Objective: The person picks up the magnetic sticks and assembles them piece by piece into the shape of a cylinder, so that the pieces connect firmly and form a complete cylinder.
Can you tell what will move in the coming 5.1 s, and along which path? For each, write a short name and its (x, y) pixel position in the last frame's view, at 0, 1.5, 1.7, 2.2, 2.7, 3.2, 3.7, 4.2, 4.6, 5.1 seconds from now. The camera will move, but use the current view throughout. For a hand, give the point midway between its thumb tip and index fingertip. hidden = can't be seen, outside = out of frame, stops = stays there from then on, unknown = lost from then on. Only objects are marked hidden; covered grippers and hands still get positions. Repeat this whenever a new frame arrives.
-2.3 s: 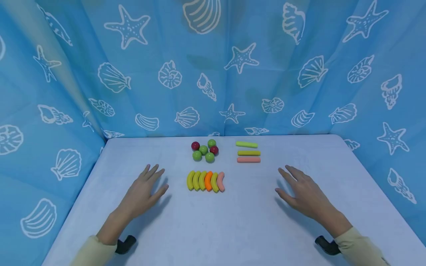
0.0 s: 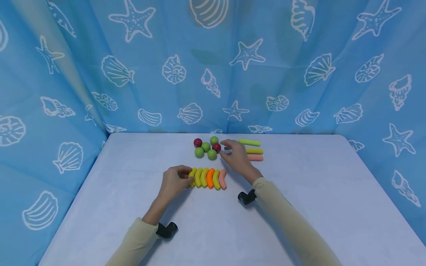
yellow curved magnetic stick: (191, 177) (191, 176) (189, 177) (185, 179) (187, 188) (191, 196) (199, 202) (203, 204) stops
red magnetic ball: (216, 147) (221, 148) (223, 150) (229, 157) (238, 169) (240, 186) (235, 203) (224, 213) (219, 214) (219, 213)
left hand: (198, 173) (197, 172) (195, 172) (192, 175) (194, 182) (197, 190) (205, 196) (209, 197) stops
right hand: (223, 147) (222, 148) (224, 150) (230, 157) (239, 168) (241, 183) (236, 200) (226, 210) (221, 212) (221, 211)

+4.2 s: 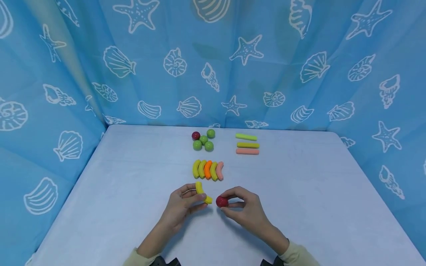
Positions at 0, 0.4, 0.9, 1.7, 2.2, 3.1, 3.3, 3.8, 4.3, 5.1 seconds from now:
yellow curved magnetic stick: (201, 194) (201, 194) (201, 194) (197, 194) (194, 194) (186, 195) (185, 194) (184, 194) (186, 195) (188, 194)
red magnetic ball: (222, 202) (217, 203) (217, 202) (212, 203) (210, 203) (202, 202) (201, 202) (200, 202) (202, 202) (204, 202)
left hand: (207, 188) (207, 189) (207, 190) (207, 193) (211, 196) (206, 195) (205, 195) (204, 195) (206, 195) (208, 195)
right hand: (223, 199) (219, 201) (219, 200) (214, 201) (212, 202) (220, 186) (222, 177) (222, 169) stops

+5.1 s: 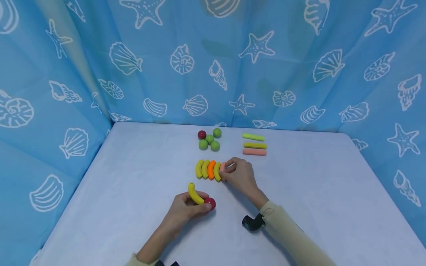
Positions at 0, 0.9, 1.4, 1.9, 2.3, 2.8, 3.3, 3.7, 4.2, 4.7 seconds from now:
yellow curved magnetic stick: (194, 195) (192, 194) (192, 194) (193, 194) (193, 195) (194, 194) (193, 186) (195, 185) (200, 185) (201, 188)
red magnetic ball: (210, 203) (209, 203) (208, 203) (209, 203) (209, 203) (210, 202) (209, 194) (212, 194) (217, 194) (217, 196)
pink curved magnetic stick: (222, 169) (226, 171) (227, 171) (228, 169) (229, 167) (230, 164) (238, 166) (240, 166) (235, 178) (232, 185)
left hand: (214, 197) (212, 196) (212, 195) (212, 196) (212, 196) (214, 195) (212, 188) (215, 188) (220, 188) (221, 190)
right hand: (225, 169) (230, 169) (229, 170) (227, 170) (228, 170) (231, 165) (238, 161) (241, 159) (238, 171) (235, 179)

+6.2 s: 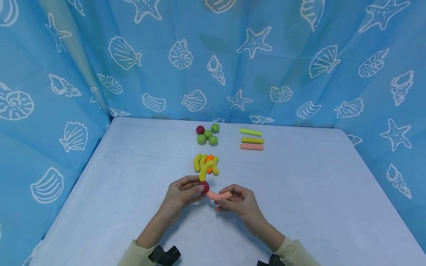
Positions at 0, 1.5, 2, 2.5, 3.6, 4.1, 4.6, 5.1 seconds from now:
yellow curved magnetic stick: (204, 168) (210, 183) (212, 184) stops
red magnetic ball: (204, 188) (203, 196) stops
pink curved magnetic stick: (219, 197) (215, 210) stops
left hand: (207, 180) (209, 190) (209, 188) (209, 187) (211, 196) stops
right hand: (222, 193) (216, 207) (215, 209) (216, 210) (235, 193) (239, 170) (233, 157) (227, 149)

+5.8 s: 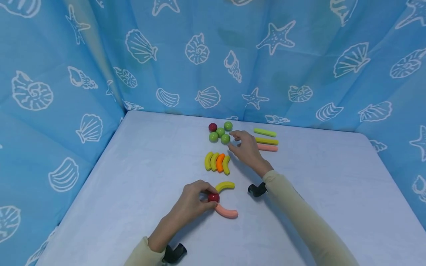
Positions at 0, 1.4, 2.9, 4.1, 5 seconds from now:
green magnetic ball: (225, 139) (234, 142) (258, 162) (262, 182) (254, 199)
right hand: (231, 139) (233, 143) (257, 163) (261, 182) (253, 200)

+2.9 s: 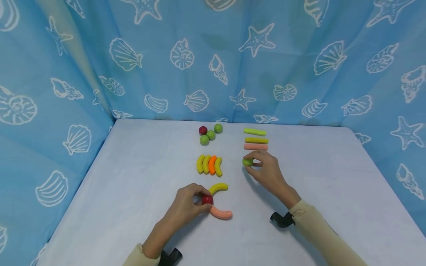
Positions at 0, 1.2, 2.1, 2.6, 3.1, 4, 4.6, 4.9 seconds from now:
green magnetic ball: (248, 161) (252, 180) (245, 198) (239, 208) (237, 211) stops
left hand: (215, 198) (216, 199) (216, 199) (216, 199) (216, 198) (217, 188) stops
right hand: (247, 162) (251, 181) (245, 199) (239, 206) stops

